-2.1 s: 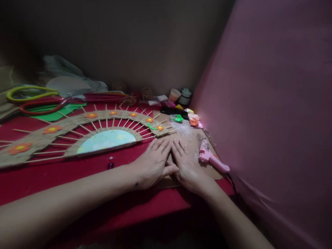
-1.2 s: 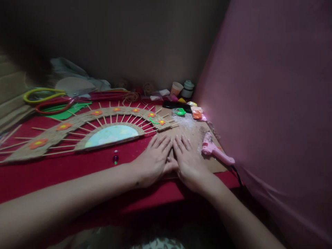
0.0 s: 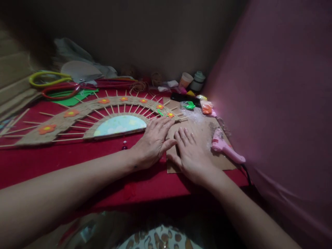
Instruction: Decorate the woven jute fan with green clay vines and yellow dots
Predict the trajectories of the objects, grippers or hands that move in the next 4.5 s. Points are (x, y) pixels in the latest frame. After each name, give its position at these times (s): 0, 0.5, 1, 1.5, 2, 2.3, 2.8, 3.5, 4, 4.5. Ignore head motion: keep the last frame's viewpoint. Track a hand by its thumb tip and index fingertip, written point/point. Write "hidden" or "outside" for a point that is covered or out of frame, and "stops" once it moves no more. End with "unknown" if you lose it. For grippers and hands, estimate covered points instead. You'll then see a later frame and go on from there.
left hand: (178, 140)/(178, 123) (175, 135)/(175, 119) (173, 132)/(173, 121) (173, 132)/(172, 120) (174, 132)/(172, 119) (172, 132)/(172, 120) (178, 140)/(177, 127) (184, 174)/(180, 142) (182, 167)/(175, 139) (169, 144)/(168, 126)
right hand: (166, 156)/(176, 134) (166, 159)/(173, 136) (157, 174)/(172, 144) (154, 176)/(169, 143) (154, 172)/(168, 141) (160, 156)/(173, 131) (174, 153)/(184, 133) (169, 161)/(180, 140) (170, 159)/(182, 138) (182, 144)/(181, 143)

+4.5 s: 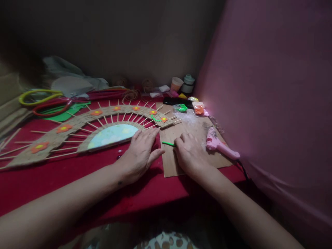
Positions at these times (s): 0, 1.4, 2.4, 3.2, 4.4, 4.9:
green clay strand: (170, 145) (175, 143) (172, 143) hidden (177, 143) (178, 142)
left hand: (163, 148)/(161, 131) (176, 160)/(169, 137) (167, 149)/(167, 131) (163, 142)/(164, 130) (182, 156)/(180, 135) (184, 166)/(180, 141)
right hand: (177, 146)/(176, 146) (171, 154)/(180, 134) (160, 158)/(173, 136) (152, 168)/(165, 140) (172, 159)/(181, 137) (173, 162)/(179, 140)

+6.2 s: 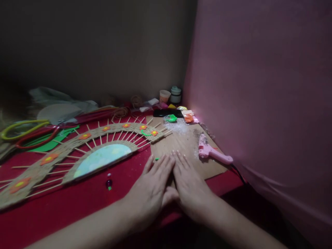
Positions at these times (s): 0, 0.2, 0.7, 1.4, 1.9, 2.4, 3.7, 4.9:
green clay strand: (163, 159) (163, 158) (163, 155) (163, 152) (163, 154) (167, 151) stops
left hand: (179, 189)/(175, 158) (175, 179)/(170, 152) (172, 173)/(168, 147) (172, 182)/(167, 154) (176, 180)/(173, 152) (174, 179)/(171, 153) (172, 184)/(163, 155) (173, 178)/(169, 152)
right hand: (167, 183)/(169, 157) (166, 175)/(171, 151) (164, 175)/(166, 149) (163, 177)/(168, 151) (165, 177)/(169, 152) (162, 175)/(169, 150) (164, 179)/(171, 152) (162, 176)/(168, 151)

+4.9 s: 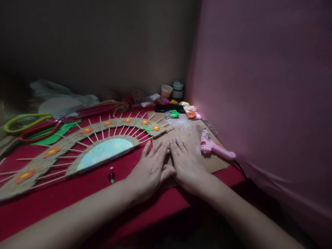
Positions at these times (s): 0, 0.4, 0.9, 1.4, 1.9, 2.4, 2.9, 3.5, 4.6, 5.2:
green clay strand: (169, 149) (170, 145) (172, 147) (172, 151) (169, 144) (169, 146) (179, 147) (174, 147) (170, 147) (174, 151)
left hand: (176, 173)/(171, 147) (170, 165)/(164, 140) (181, 176)/(175, 148) (180, 180)/(177, 155) (165, 157)/(164, 135) (165, 156)/(162, 135) (169, 164)/(164, 142) (173, 166)/(170, 139) (167, 158)/(163, 136) (174, 176)/(170, 151)
right hand: (165, 170)/(170, 146) (169, 164)/(179, 137) (170, 173)/(178, 148) (171, 173)/(179, 148) (166, 160)/(174, 137) (158, 163)/(163, 140) (159, 168)/(162, 145) (168, 166)/(180, 139) (170, 164)/(177, 137) (168, 180)/(181, 150)

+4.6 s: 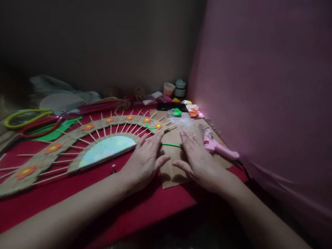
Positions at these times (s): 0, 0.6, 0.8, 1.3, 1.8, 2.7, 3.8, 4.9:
green clay strand: (172, 145) (176, 149) (175, 147) (174, 151) (173, 154) (173, 150) (177, 146) (183, 151)
left hand: (169, 156)/(165, 133) (176, 174)/(172, 149) (173, 168)/(171, 146) (177, 173)/(177, 149) (179, 181)/(177, 155) (176, 180)/(174, 152) (183, 173)/(183, 150) (170, 177)/(170, 150)
right hand: (173, 162)/(179, 135) (171, 178)/(183, 149) (170, 177)/(182, 145) (168, 181)/(176, 149) (169, 184)/(176, 150) (167, 182)/(174, 150) (173, 184)/(179, 145) (164, 190)/(170, 151)

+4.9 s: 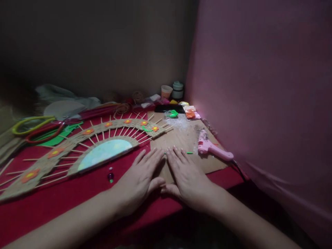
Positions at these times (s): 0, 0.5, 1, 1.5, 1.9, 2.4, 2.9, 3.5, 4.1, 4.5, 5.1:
green clay strand: (178, 153) (166, 151) (172, 155) (171, 157) (170, 156) (169, 154) (172, 154) (174, 158) (173, 160) stops
left hand: (165, 179)/(166, 153) (161, 161)/(160, 140) (169, 183)/(168, 155) (172, 192)/(171, 158) (169, 190)/(168, 160) (160, 163)/(157, 139) (168, 186)/(165, 157) (168, 180)/(166, 150) (155, 162)/(154, 140) (155, 163)/(156, 157) (151, 160)/(149, 164)
right hand: (158, 192)/(166, 154) (163, 173)/(171, 141) (165, 184)/(173, 150) (163, 189)/(167, 155) (165, 188)/(170, 154) (175, 180)/(182, 146) (172, 185)/(178, 152) (159, 188)/(165, 153) (158, 198)/(166, 156) (172, 176)/(173, 148) (197, 160)/(187, 150)

